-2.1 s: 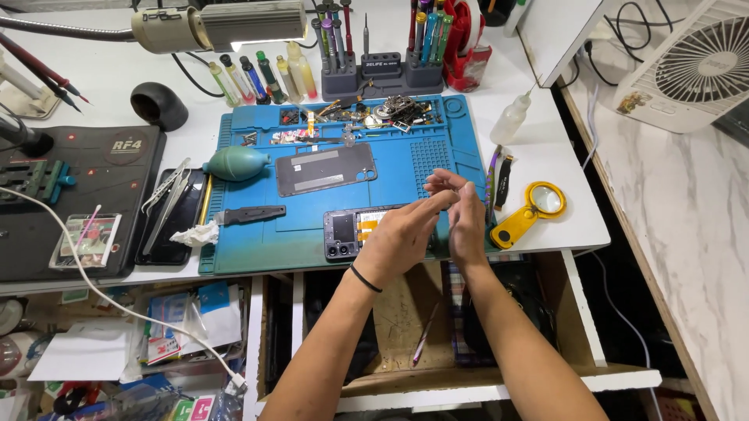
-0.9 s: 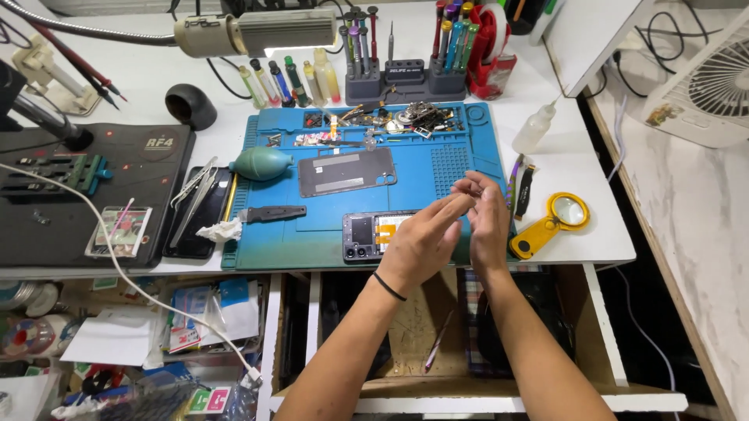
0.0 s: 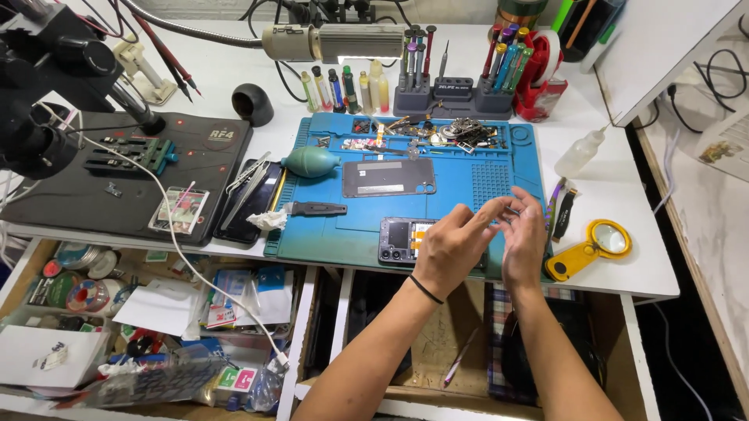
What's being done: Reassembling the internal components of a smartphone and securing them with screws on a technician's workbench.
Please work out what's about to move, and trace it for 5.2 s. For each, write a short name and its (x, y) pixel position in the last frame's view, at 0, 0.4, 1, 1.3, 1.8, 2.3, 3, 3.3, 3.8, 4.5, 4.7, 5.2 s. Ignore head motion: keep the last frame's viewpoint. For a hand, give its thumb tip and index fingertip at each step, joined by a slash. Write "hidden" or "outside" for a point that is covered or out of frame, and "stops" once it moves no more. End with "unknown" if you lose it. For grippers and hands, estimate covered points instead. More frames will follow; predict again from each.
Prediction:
dark precision screwdriver: hidden hidden (358, 168) (356, 171) (438, 191) (467, 209) (463, 208) (457, 208) (454, 204) (469, 214) (484, 225) (488, 227)
left hand: (495, 226)/(506, 198) (485, 232)/(502, 206) (367, 171)/(352, 149) (357, 170)/(340, 156) (449, 193)/(428, 171) (474, 214)/(457, 192) (470, 212)/(451, 193) (463, 208)/(441, 190) (459, 202)/(440, 180) (476, 221)/(466, 193) (490, 231)/(495, 206) (487, 233)/(502, 209)
right hand: (531, 210)/(516, 189) (530, 209)/(515, 190) (533, 207)/(512, 189) (534, 206)/(512, 191) (514, 207)/(490, 203) (502, 208)/(489, 217) (505, 209)/(490, 224) (505, 208)/(491, 223) (498, 211)/(489, 227) (534, 206)/(510, 189) stops

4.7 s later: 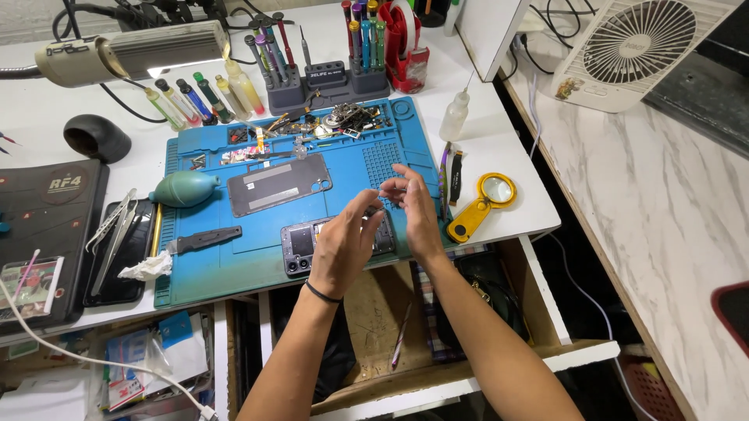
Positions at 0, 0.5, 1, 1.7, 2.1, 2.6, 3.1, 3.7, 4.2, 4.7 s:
dark precision screwdriver: (371, 212) (377, 212) (382, 210) hidden hidden hidden (382, 214) (381, 209) (306, 197) (232, 185)
left hand: (381, 216)/(375, 191) (380, 218)/(383, 192) (392, 215)/(400, 179) (393, 206)/(401, 184) (400, 209)/(413, 186) (399, 214)/(416, 187) (402, 213)/(412, 179) (400, 210)/(394, 174) (399, 211)/(407, 178) (243, 180)/(224, 162)

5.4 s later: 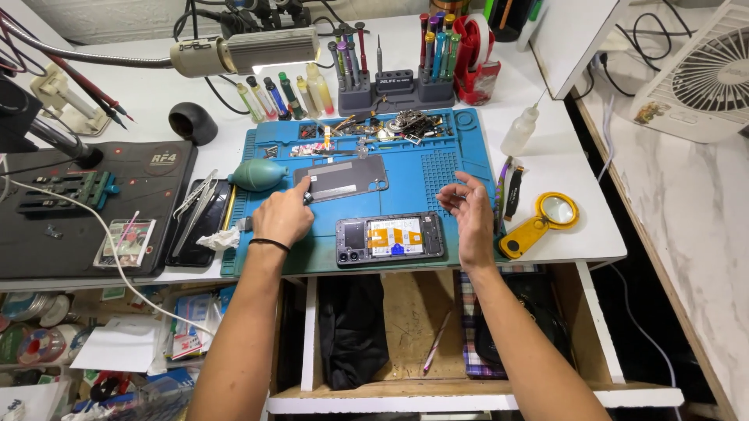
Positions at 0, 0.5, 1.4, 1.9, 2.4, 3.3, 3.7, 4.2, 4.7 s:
dark precision screwdriver: (308, 198) (295, 171) (330, 169) (415, 187) (396, 191) (400, 197) (398, 196) (400, 193) (409, 195)
left hand: (304, 209)/(308, 182) (299, 182)/(307, 155) (326, 162)/(313, 155) (416, 181)/(405, 176) (388, 179)/(377, 174) (396, 187)/(387, 181) (394, 187)/(387, 180) (397, 186)/(388, 177) (411, 192)/(396, 171)
right hand: (484, 189)/(459, 175) (484, 189)/(459, 174) (480, 188)/(456, 175) (456, 189)/(436, 199) (458, 190)/(443, 215) (442, 194)/(431, 218) (442, 194)/(432, 219) (442, 194)/(435, 220) (464, 189)/(438, 178)

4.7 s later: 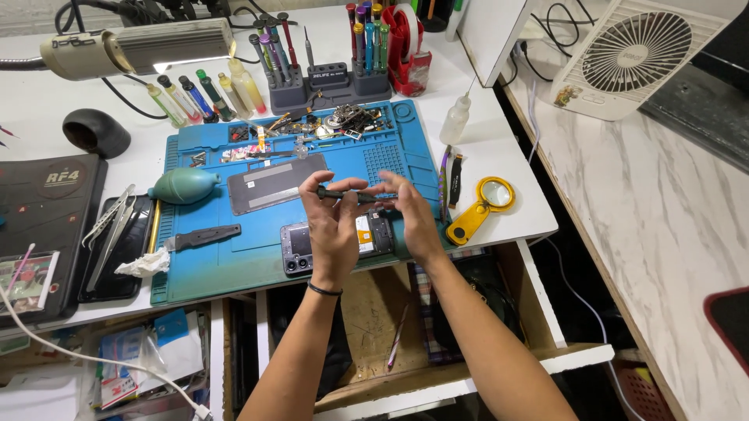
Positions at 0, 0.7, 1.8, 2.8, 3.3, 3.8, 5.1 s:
dark precision screwdriver: (351, 195) (376, 220) (368, 204) hidden hidden hidden (380, 188)
left hand: (353, 192)/(334, 172) (388, 224)/(389, 201) (378, 202)/(377, 186) (390, 190)/(393, 161) (389, 197)/(408, 163) (392, 190)/(404, 153) (397, 193)/(391, 156)
right hand: (406, 184)/(380, 174) (431, 180)/(404, 158) stops

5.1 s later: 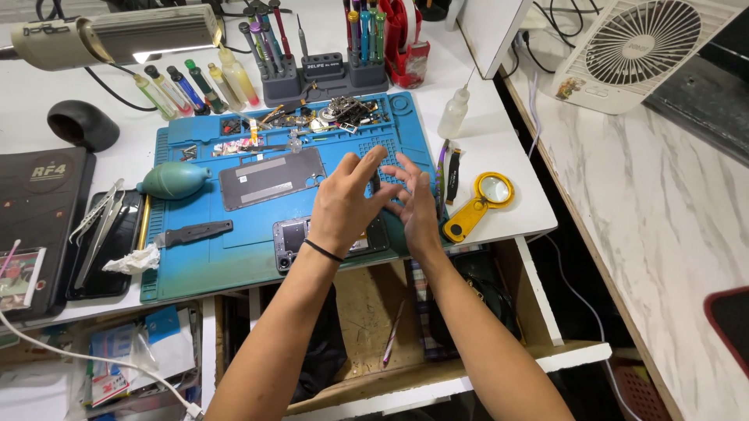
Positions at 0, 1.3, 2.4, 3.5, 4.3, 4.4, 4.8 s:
dark precision screwdriver: (376, 184) hidden hidden (204, 181) (351, 193) (350, 193) (337, 192)
left hand: (393, 189)/(387, 150) (384, 193)/(400, 165) (383, 196)/(405, 159) (207, 173)/(192, 176) (360, 192)/(349, 192) (361, 192)/(350, 193) (345, 185)/(332, 187)
right hand: (430, 177)/(401, 153) (428, 177)/(404, 153) (430, 173)/(409, 152) (428, 171)/(399, 153) (392, 180)/(380, 189) (389, 182)/(378, 191) (391, 182)/(380, 198)

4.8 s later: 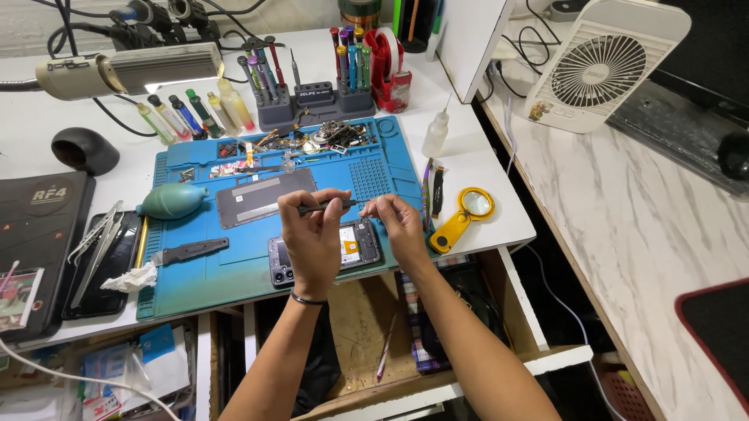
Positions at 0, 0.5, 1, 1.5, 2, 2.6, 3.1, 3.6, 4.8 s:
dark precision screwdriver: (328, 206) (330, 208) (329, 208) (326, 206) (328, 209) (335, 212) (333, 213) (325, 208) (372, 227)
left hand: (335, 200)/(323, 202) (337, 203)/(322, 204) (339, 203)/(322, 204) (335, 196)/(318, 197) (338, 199)/(322, 201) (345, 211)/(329, 209) (340, 215)/(321, 207) (339, 208)/(312, 192) (378, 231)/(387, 211)
right hand: (378, 197)/(368, 212) (377, 196)/(368, 214) (377, 196)/(368, 214) (376, 197)/(369, 215) (375, 197)/(367, 215) (378, 195)/(371, 214) (376, 198)/(368, 217) (384, 196)/(359, 194) (411, 191)/(384, 177)

